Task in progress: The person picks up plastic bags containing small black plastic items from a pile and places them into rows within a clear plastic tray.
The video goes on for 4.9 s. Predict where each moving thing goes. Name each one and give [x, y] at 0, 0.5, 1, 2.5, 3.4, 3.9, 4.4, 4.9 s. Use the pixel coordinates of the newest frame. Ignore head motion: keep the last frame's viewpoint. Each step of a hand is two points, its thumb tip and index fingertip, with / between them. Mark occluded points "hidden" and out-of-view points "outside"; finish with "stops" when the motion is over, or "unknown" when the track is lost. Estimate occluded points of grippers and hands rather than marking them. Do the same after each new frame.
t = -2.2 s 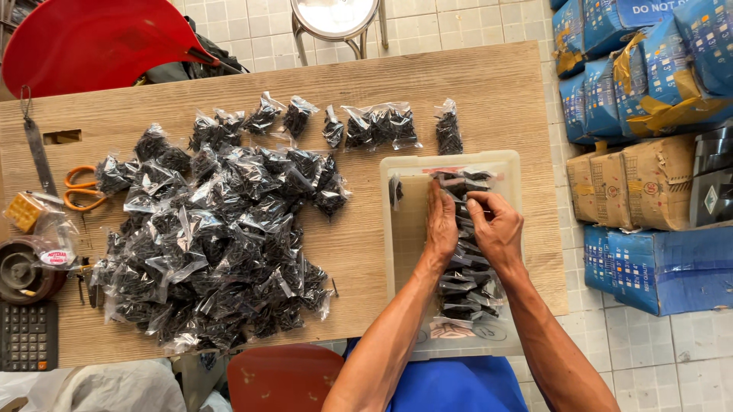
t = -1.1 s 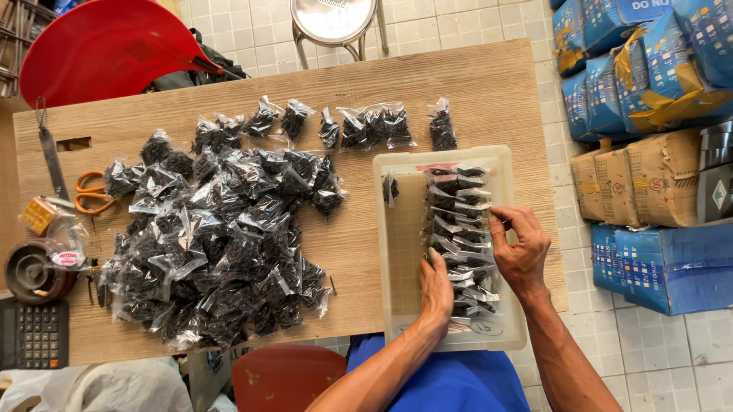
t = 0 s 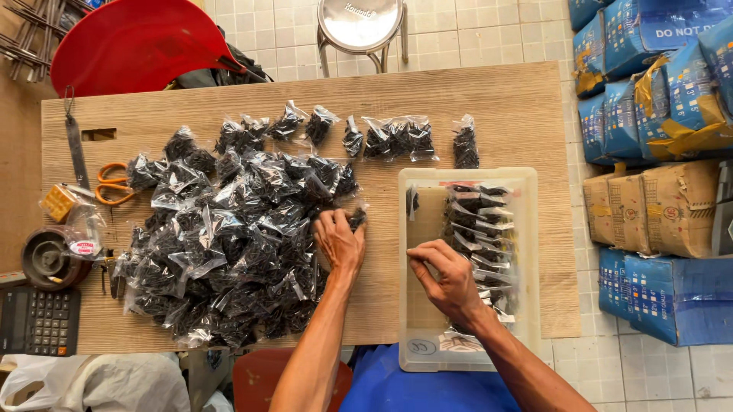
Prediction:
clear bag of small black parts: [350, 217] [397, 257] [434, 252] [480, 258] [467, 261] [464, 260] [459, 257] [456, 258]
left hand: [361, 225]/[347, 219] [414, 275]/[398, 235] [446, 273]/[429, 249] [460, 250]/[466, 250] [434, 247]/[456, 244] [470, 267]/[463, 253] [467, 261]/[458, 247] [461, 262]/[456, 243]
right hand: [412, 259]/[407, 254] [405, 244]/[400, 233] [459, 251]/[460, 223] [481, 278]/[489, 236] [486, 258]/[494, 238] [468, 278]/[479, 243] [475, 270]/[480, 249] [470, 262]/[472, 262]

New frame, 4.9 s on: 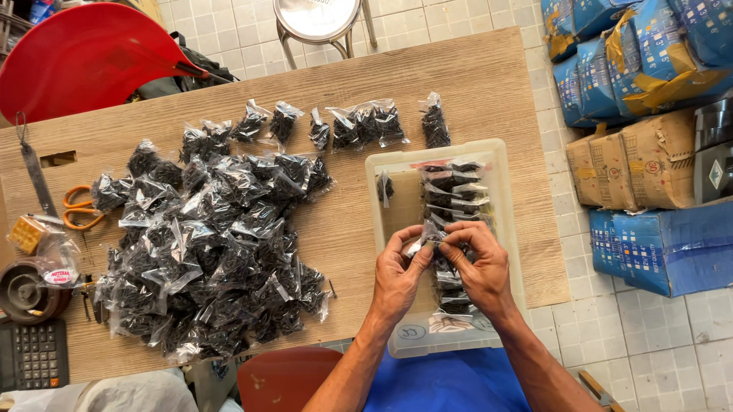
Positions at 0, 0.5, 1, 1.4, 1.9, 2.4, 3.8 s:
left hand: [433, 243]/[427, 224] [430, 243]/[423, 227] [435, 239]/[430, 227] [434, 239]/[426, 230] [426, 239]/[414, 223] [428, 239]/[413, 222] [449, 264]/[423, 229]

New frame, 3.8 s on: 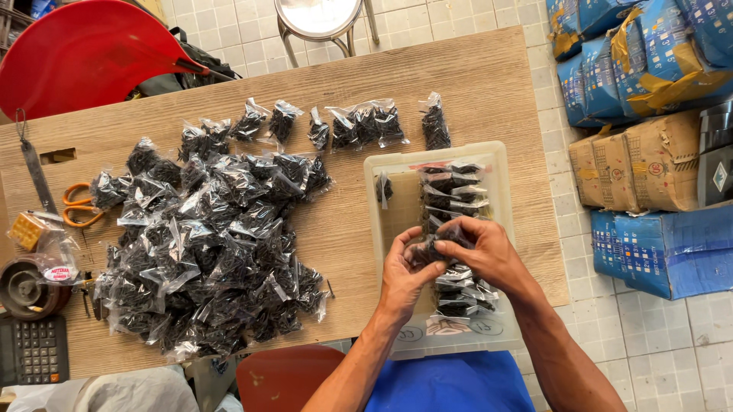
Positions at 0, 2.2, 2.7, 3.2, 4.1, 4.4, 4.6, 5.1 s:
clear bag of small black parts: [429, 247] [396, 188] stops
clear bag of small black parts: [278, 184] [279, 178] [364, 205] [449, 238] [430, 232] [433, 251] [430, 252] [418, 194]
left hand: [446, 267]/[421, 231] [284, 185]/[286, 185] [354, 217]/[351, 221] [392, 221]/[398, 215] [443, 248]/[415, 213] [441, 271]/[426, 218] [435, 263]/[429, 222] [425, 223]/[410, 204]

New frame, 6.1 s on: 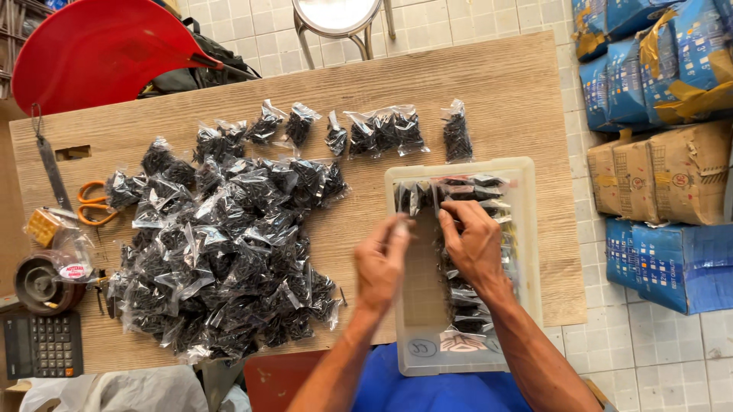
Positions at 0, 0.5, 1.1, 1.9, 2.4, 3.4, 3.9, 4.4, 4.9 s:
clear bag of small black parts: [307, 180] [301, 174] [375, 241] [461, 257] [455, 260] [412, 234] [406, 234] stops
clear bag of small black parts: hidden hidden [314, 187] [314, 187] [314, 187] [314, 187] [307, 187] [336, 212] [423, 250]
left hand: [400, 226]/[402, 210] [315, 201]/[310, 165] [362, 255]/[360, 215] [452, 254]/[449, 239] [443, 256]/[433, 237] [414, 248]/[420, 239] [330, 204]/[306, 183] [348, 223]/[322, 196] [421, 256]/[415, 222]
right hand: [443, 210]/[441, 206] [418, 240]/[414, 234] [409, 252]/[397, 233] [466, 272]/[468, 239] [449, 272]/[457, 243] [406, 239]/[406, 223] [411, 250]/[411, 238] [414, 255]/[410, 244] [432, 262]/[441, 238]

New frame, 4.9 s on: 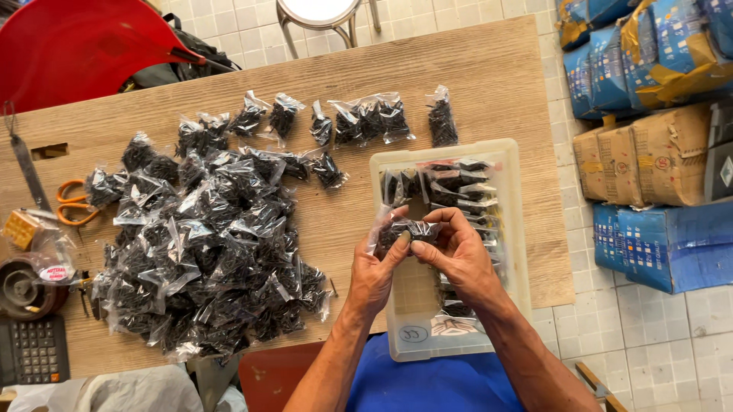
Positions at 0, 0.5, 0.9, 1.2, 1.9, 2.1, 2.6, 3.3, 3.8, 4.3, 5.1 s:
clear bag of small black parts: [407, 233] [451, 241] [445, 245] [446, 247] [451, 249] [453, 252] [450, 255] [440, 241] [447, 242] [449, 254] [454, 265]
left hand: [405, 239]/[398, 207] [440, 251]/[442, 230] [436, 243]/[440, 237] [444, 246]/[444, 239] [427, 239]/[424, 245] [424, 238]/[422, 240] [423, 238]/[424, 242] [453, 254]/[423, 221] [448, 247]/[430, 217] [447, 252]/[435, 228] [433, 249]/[434, 240]
right hand: [417, 246]/[426, 222] [461, 250]/[465, 220] [457, 263]/[461, 223] [470, 249]/[465, 221] [463, 259]/[465, 227] [463, 263]/[466, 231] [472, 249]/[472, 224] [454, 266]/[452, 242] [453, 261]/[450, 249] [450, 260]/[450, 251] [445, 276]/[449, 254]

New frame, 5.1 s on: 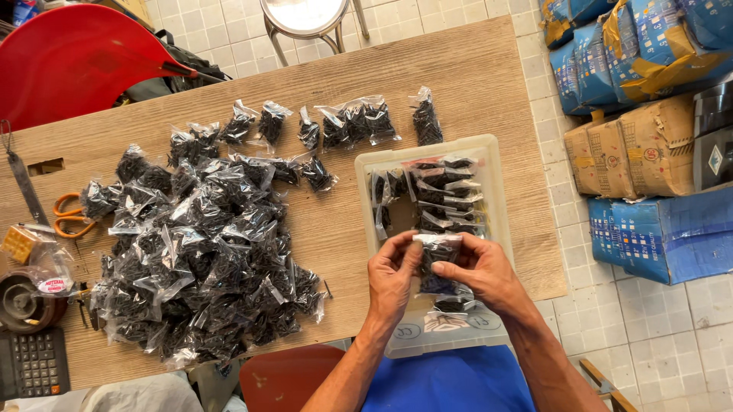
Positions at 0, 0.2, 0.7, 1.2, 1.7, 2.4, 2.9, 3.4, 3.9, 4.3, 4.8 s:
clear bag of small black parts: [438, 256] [450, 258] [440, 259] [434, 269] [425, 242] [390, 218] stops
clear bag of small black parts: [317, 174] [317, 174] [317, 174] [317, 174] [317, 174] [317, 174] [317, 174] [307, 169] [320, 192] [372, 248] [421, 245]
left hand: [418, 242]/[419, 234] [390, 239]/[416, 232] [442, 277]/[433, 259] [439, 291]/[432, 265] [430, 269]/[388, 238] [393, 230]/[386, 228] [392, 253]/[391, 238] [321, 171]/[306, 182] [331, 197]/[312, 199] [382, 267]/[382, 253] [424, 265]/[406, 237]
right hand: [429, 267]/[433, 246] [445, 265]/[444, 243] [439, 259]/[438, 235] [439, 262]/[437, 259] [424, 244]/[433, 236] [394, 214]/[395, 204] [391, 217]/[399, 208] [402, 233]/[398, 224] [396, 240]/[392, 226] [386, 253]/[378, 222] [424, 252]/[418, 234]

